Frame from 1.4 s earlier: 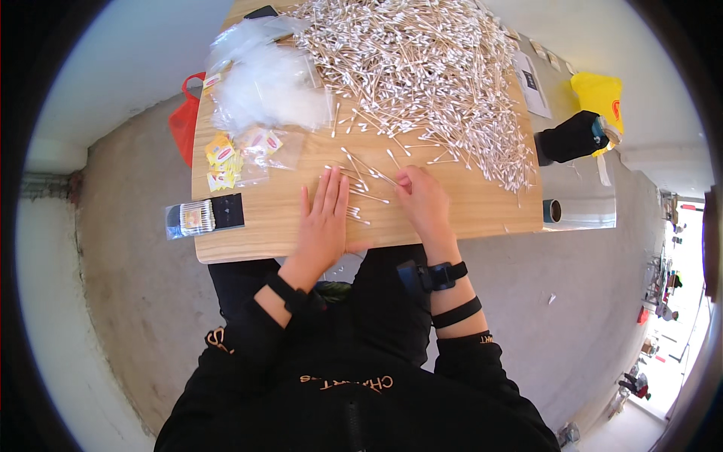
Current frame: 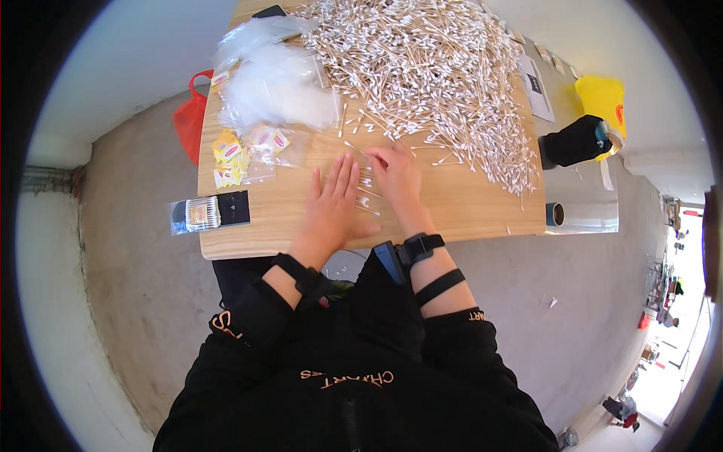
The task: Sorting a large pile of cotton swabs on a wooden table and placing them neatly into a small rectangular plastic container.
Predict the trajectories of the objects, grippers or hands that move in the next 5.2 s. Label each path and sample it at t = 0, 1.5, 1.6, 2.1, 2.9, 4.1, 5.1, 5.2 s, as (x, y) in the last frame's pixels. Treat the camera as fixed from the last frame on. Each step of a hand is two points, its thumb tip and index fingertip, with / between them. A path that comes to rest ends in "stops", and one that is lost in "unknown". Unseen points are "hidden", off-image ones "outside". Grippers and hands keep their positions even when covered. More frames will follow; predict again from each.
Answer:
row of cotton swabs: (361, 189) (349, 201) (351, 201) (383, 200) (381, 199) (381, 201) (378, 210) (378, 210)
left hand: (374, 230)/(353, 163) (357, 241)/(338, 179) (359, 244)/(339, 181) (393, 242)/(373, 178) stops
right hand: (372, 159)/(369, 154) (369, 186)/(370, 167) (366, 185)/(367, 166) (406, 157)/(408, 153) (399, 163)/(400, 156) (398, 160)/(406, 139) (380, 168)/(379, 164) (379, 164)/(381, 161)

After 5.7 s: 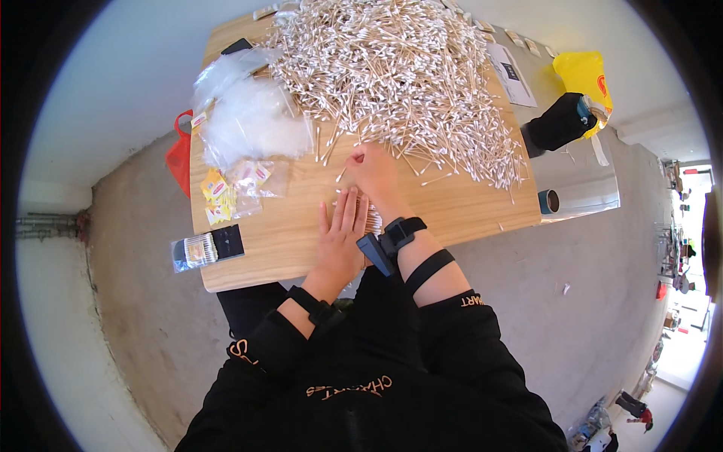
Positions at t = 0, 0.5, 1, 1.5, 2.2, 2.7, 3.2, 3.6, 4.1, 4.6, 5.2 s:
row of cotton swabs: (372, 220) (371, 223) (367, 224) (368, 226) (338, 214) (347, 218) (351, 218) (347, 217) (348, 217) (351, 221) (355, 221)
left hand: (371, 249)/(362, 200) (381, 254)/(362, 198) (384, 259)/(357, 193) (380, 266)/(360, 192) (358, 250)/(315, 181) (357, 257)/(321, 190) (363, 269)/(335, 193) (359, 268)/(329, 191) (362, 265)/(330, 190) (362, 270)/(340, 193) (362, 268)/(342, 192)
right hand: (342, 160)/(349, 161) (351, 165)/(346, 146) (384, 185)/(381, 179) (410, 197)/(406, 182) unknown

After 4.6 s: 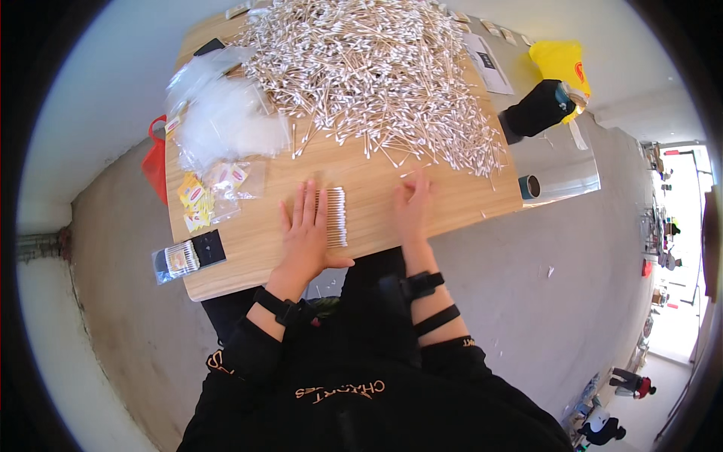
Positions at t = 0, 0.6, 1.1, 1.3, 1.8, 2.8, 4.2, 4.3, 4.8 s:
right hand: (396, 186)/(411, 163) (335, 172)/(339, 166) (353, 165)/(354, 161) (338, 178)/(335, 169) (329, 163)/(327, 154) (366, 187)/(370, 180) (359, 154)/(349, 140) (366, 155)/(355, 140) (296, 151)/(294, 143)

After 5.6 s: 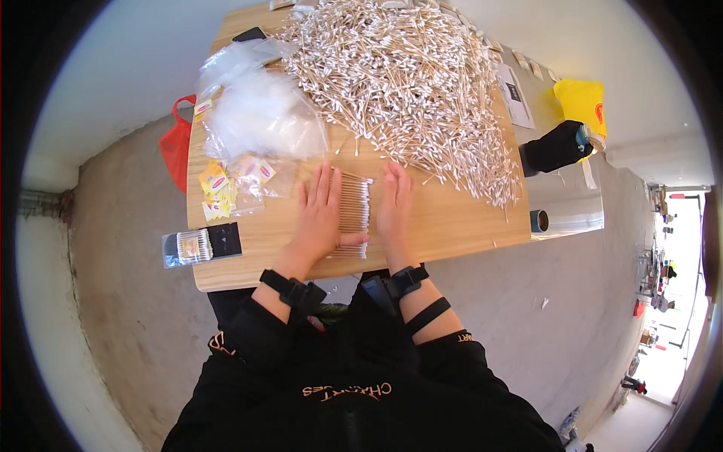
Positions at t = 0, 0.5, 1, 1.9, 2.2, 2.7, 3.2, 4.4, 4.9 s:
row of cotton swabs: (351, 215) (349, 214) (339, 218) (332, 217) (356, 203) (350, 208) stops
left hand: (368, 240)/(336, 170) (362, 237)/(334, 170) (344, 241)/(328, 176) (342, 237)/(328, 178) (363, 236)/(342, 172) (366, 237)/(337, 173) (371, 239)/(340, 173) (353, 285)/(316, 211) (358, 286)/(320, 213)
right hand: (383, 176)/(388, 164) (374, 170)/(379, 159) (353, 176)/(360, 158) (350, 174)/(350, 165) (371, 169)/(371, 160) (366, 171)/(368, 154) (366, 170)/(364, 149) (400, 213)/(399, 195) (380, 218)/(384, 200)

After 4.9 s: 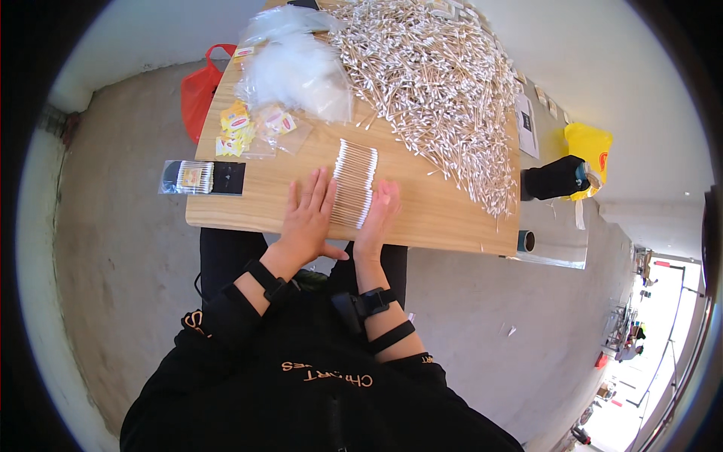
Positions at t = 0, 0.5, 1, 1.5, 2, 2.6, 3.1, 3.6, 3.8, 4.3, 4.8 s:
row of cotton swabs: (354, 184) (353, 185) (351, 184) (355, 186) (353, 185) (352, 214) (344, 219) (276, 190) (251, 179) (242, 179) (236, 181)
right hand: (384, 195)/(389, 181) (382, 173)/(385, 160) (393, 156)/(400, 144) (422, 193)/(419, 179) (396, 186)/(406, 178) (383, 188)/(390, 183) (361, 205)/(368, 190) (257, 167)/(276, 150) (257, 154)/(267, 141) (249, 154)/(251, 132) (254, 156)/(252, 135)

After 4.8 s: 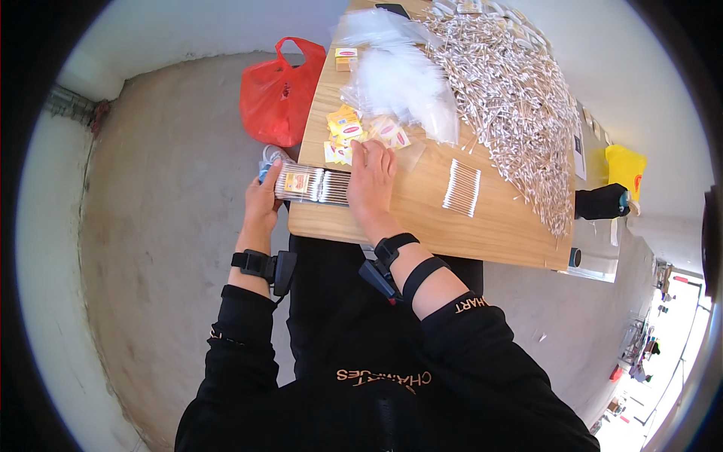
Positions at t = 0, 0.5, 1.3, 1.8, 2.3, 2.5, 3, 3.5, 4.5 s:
row of cotton swabs: (334, 188) (324, 186) (314, 183) hidden hidden hidden hidden hidden hidden
row of cotton swabs: (462, 188) (462, 188) (462, 188) (462, 188) (462, 188) (462, 188) (457, 200) (451, 208) (378, 203)
left hand: (278, 162)/(280, 168) (274, 163)/(278, 166) (269, 159)/(275, 163) (275, 159)/(277, 164) (371, 199)/(348, 154) (442, 229)/(448, 180) (448, 234)/(456, 188) (450, 238)/(453, 197) (375, 238)/(374, 181)
right hand: (356, 164)/(356, 142) (343, 163)/(341, 141) (337, 173)/(344, 155) (314, 165)/(324, 148) (496, 203)/(503, 194) (484, 204)/(494, 196) (486, 204)/(498, 195) (459, 192)/(464, 181) (389, 184)/(398, 166)

